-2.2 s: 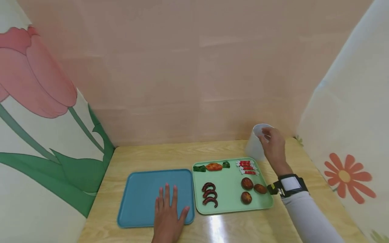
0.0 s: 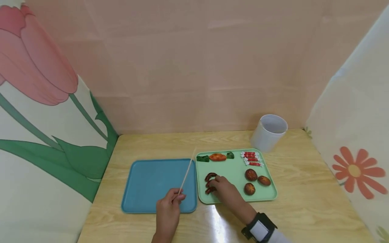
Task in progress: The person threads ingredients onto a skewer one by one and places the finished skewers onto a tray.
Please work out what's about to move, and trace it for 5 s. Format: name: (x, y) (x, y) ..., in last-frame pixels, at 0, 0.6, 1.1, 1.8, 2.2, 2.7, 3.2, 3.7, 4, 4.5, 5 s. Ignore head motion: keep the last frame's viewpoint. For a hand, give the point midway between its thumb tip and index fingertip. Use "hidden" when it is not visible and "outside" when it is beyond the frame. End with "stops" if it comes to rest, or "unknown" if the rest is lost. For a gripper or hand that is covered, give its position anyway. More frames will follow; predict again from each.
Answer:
wooden skewer: (186, 175) (188, 173) (198, 176) (200, 177) (201, 176) (201, 174) (200, 169) (197, 171) (197, 170) (192, 170) (192, 170)
curved dark red toy sausage: (210, 190) (210, 181) (221, 146) (218, 148) (216, 151) (213, 154) (198, 169) (195, 171) (195, 171) (192, 172) (191, 172)
left hand: (193, 192) (192, 191) (199, 193) (199, 193) (201, 193) (201, 192) (199, 188) (195, 189) stops
right hand: (220, 189) (223, 178) (230, 148) (227, 149) (226, 152) (223, 157) (208, 173) (205, 176) (207, 171) (219, 183) (218, 181)

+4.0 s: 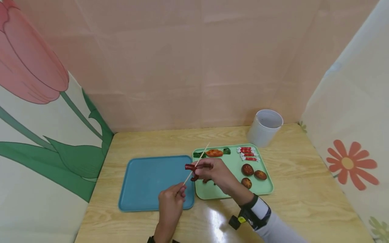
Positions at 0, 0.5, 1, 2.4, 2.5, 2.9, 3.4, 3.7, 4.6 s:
curved dark red toy sausage: (206, 181) (206, 181) (206, 181) (212, 145) (211, 146) (210, 147) (202, 156) (199, 158) (195, 159)
right hand: (204, 168) (216, 179) (215, 178) (220, 148) (220, 149) (219, 152) (212, 161) (213, 159) (215, 169)

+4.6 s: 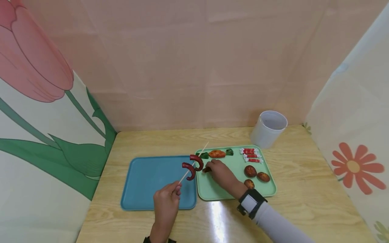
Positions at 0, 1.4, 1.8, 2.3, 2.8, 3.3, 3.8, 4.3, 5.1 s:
wooden skewer: (192, 165) (196, 165) (196, 165) (197, 165) (198, 166) (190, 166) (143, 180) (140, 181) (140, 184)
curved dark red toy sausage: (191, 169) (193, 170) (193, 169) (194, 169) (195, 170) (188, 170) (143, 178) (140, 179) (141, 182)
curved dark red toy sausage: (198, 160) (202, 161) (202, 161) (203, 161) (203, 162) (196, 161) (147, 169) (144, 172) (144, 173)
curved dark red toy sausage: (208, 169) (213, 142) (213, 141) (211, 145) (209, 150) (201, 150) (149, 159) (146, 164) (146, 164)
left hand: (189, 184) (191, 186) (191, 185) (193, 185) (191, 185) (185, 188) (149, 196) (145, 200) (146, 202)
right hand: (217, 170) (221, 142) (222, 142) (220, 146) (218, 153) (218, 152) (229, 157) (236, 162) (262, 147)

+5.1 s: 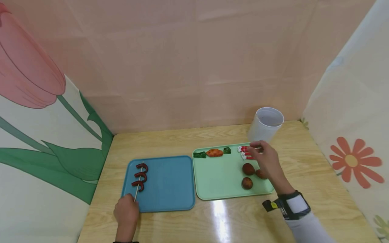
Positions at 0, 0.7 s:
right hand: (259, 145) (267, 116)

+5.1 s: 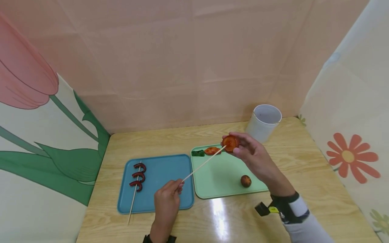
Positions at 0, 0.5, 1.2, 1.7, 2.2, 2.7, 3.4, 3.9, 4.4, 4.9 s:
wooden skewer: (204, 164) (209, 161) (207, 156) (202, 154) (204, 158) (206, 158) stops
round brown toy mushroom: (230, 143) (208, 164) (194, 170) (189, 168) (188, 169) (191, 171) (190, 171) (192, 171) (190, 170) (194, 169)
round brown toy mushroom: (246, 181) hidden hidden (243, 180) (232, 163) (235, 140) (231, 138) (223, 143) (219, 148) (205, 159)
left hand: (191, 182) (198, 179) (195, 175) (190, 173) (191, 174) (193, 176) (190, 177) (193, 176) stops
right hand: (241, 141) (219, 162) (235, 174) (253, 182) (241, 163) (245, 138) (241, 136) (234, 144) (226, 153) (216, 160)

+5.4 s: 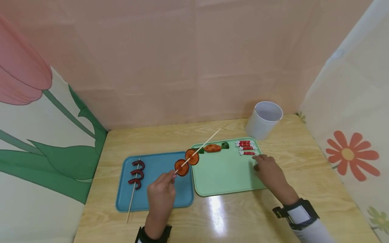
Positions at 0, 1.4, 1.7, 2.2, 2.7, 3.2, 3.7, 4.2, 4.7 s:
wooden skewer: (196, 153) (197, 157) (205, 160) (205, 160) (205, 160) (208, 160) (194, 159) (152, 173) (148, 178)
round brown toy mushroom: (182, 167) (183, 170) (188, 172) (189, 173) (189, 173) (192, 171) (182, 171) (150, 184) (147, 187)
round brown toy mushroom: (192, 157) (194, 160) (200, 163) (200, 164) (200, 164) (204, 163) (193, 161) (153, 173) (149, 176)
round brown toy mushroom: (257, 167) (248, 151) (242, 142) (236, 139) (231, 143) (217, 155) (203, 151) (156, 162) (151, 167)
left hand: (183, 174) (185, 176) (190, 178) (190, 178) (190, 178) (193, 176) (183, 178) (159, 194) (156, 199)
right hand: (263, 165) (256, 151) (253, 138) (247, 136) (242, 139) (227, 154) (228, 149) (247, 153) (252, 156)

